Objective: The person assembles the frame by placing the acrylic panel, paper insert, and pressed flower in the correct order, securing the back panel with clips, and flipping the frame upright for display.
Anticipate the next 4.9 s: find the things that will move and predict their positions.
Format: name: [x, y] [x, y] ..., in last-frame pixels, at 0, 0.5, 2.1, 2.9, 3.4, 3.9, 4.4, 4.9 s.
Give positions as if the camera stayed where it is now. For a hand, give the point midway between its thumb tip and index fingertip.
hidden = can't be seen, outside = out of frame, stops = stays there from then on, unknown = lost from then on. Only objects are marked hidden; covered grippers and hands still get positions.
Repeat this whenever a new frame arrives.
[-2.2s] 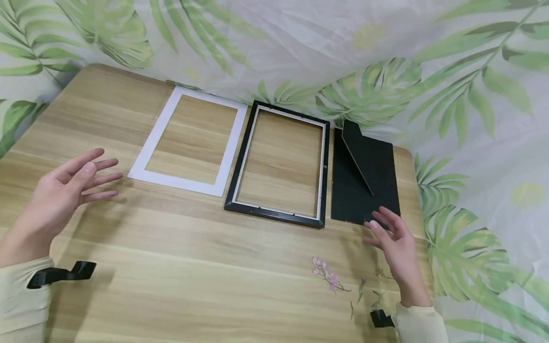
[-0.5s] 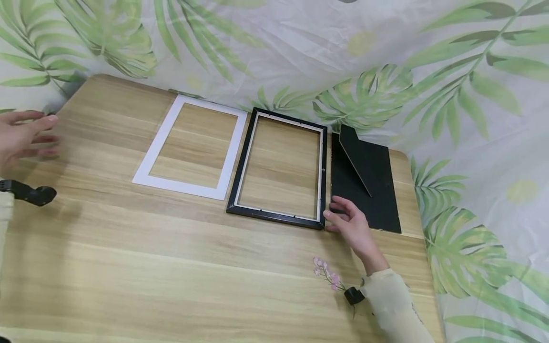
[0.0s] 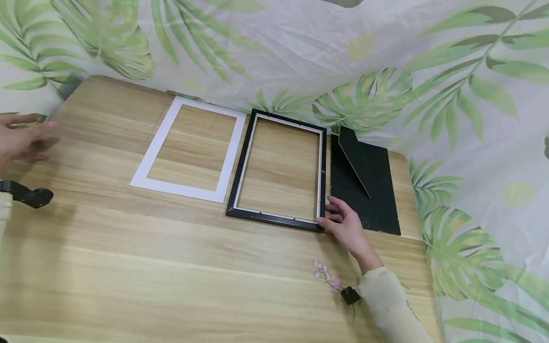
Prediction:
clear acrylic panel: [103, 132] [103, 132] hidden hidden [127, 139] [181, 151] [233, 159] [273, 165]

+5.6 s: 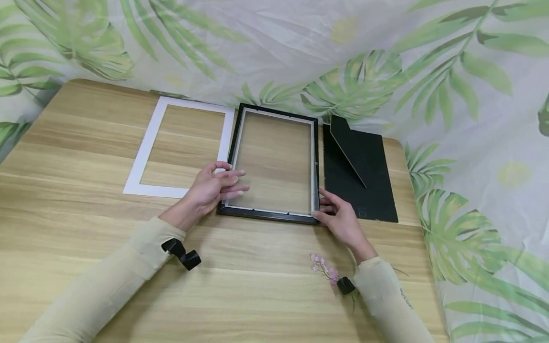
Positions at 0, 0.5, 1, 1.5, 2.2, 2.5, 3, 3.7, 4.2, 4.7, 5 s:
left hand: [225, 173] [228, 171] [226, 166] [224, 172] [224, 171] [225, 168] [225, 170] [231, 181] [235, 184] [247, 188] [270, 206]

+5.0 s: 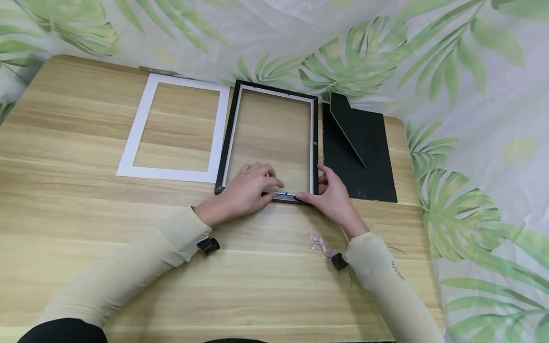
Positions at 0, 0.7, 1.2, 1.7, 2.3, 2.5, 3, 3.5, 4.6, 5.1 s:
white paper mat insert: [178, 127] [178, 127] [178, 127] [178, 127] [175, 129] [171, 129] [168, 129] [164, 130] [154, 129] [177, 132]
left hand: [268, 189] [270, 192] [222, 163] [133, 130] [126, 135] [124, 136] [122, 136] [118, 135] [100, 138] [121, 140]

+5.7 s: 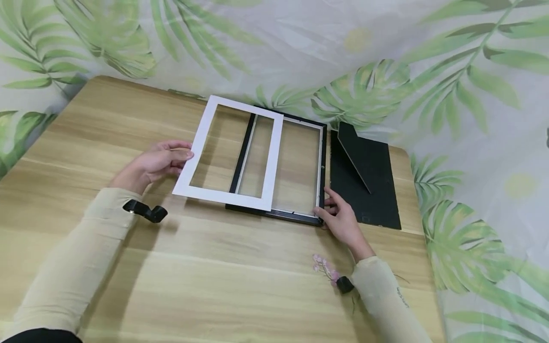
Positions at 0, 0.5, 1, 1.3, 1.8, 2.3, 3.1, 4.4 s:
white paper mat insert: [233, 152] [259, 155] [275, 159] [279, 159] stops
left hand: [186, 154] [213, 156] [229, 157] [235, 158] [239, 158] [241, 157] [240, 156] [235, 158]

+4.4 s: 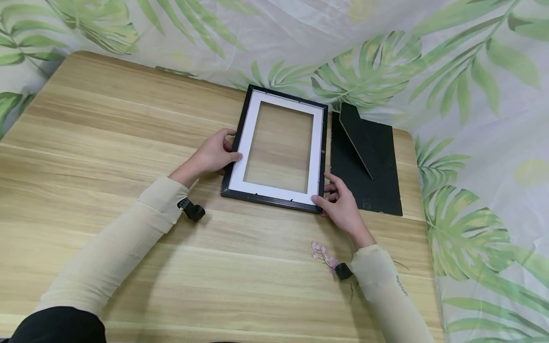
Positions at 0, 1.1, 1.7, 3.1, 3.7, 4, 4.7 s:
right hand: [308, 184] [308, 185] [330, 191] [396, 268] [392, 270] stops

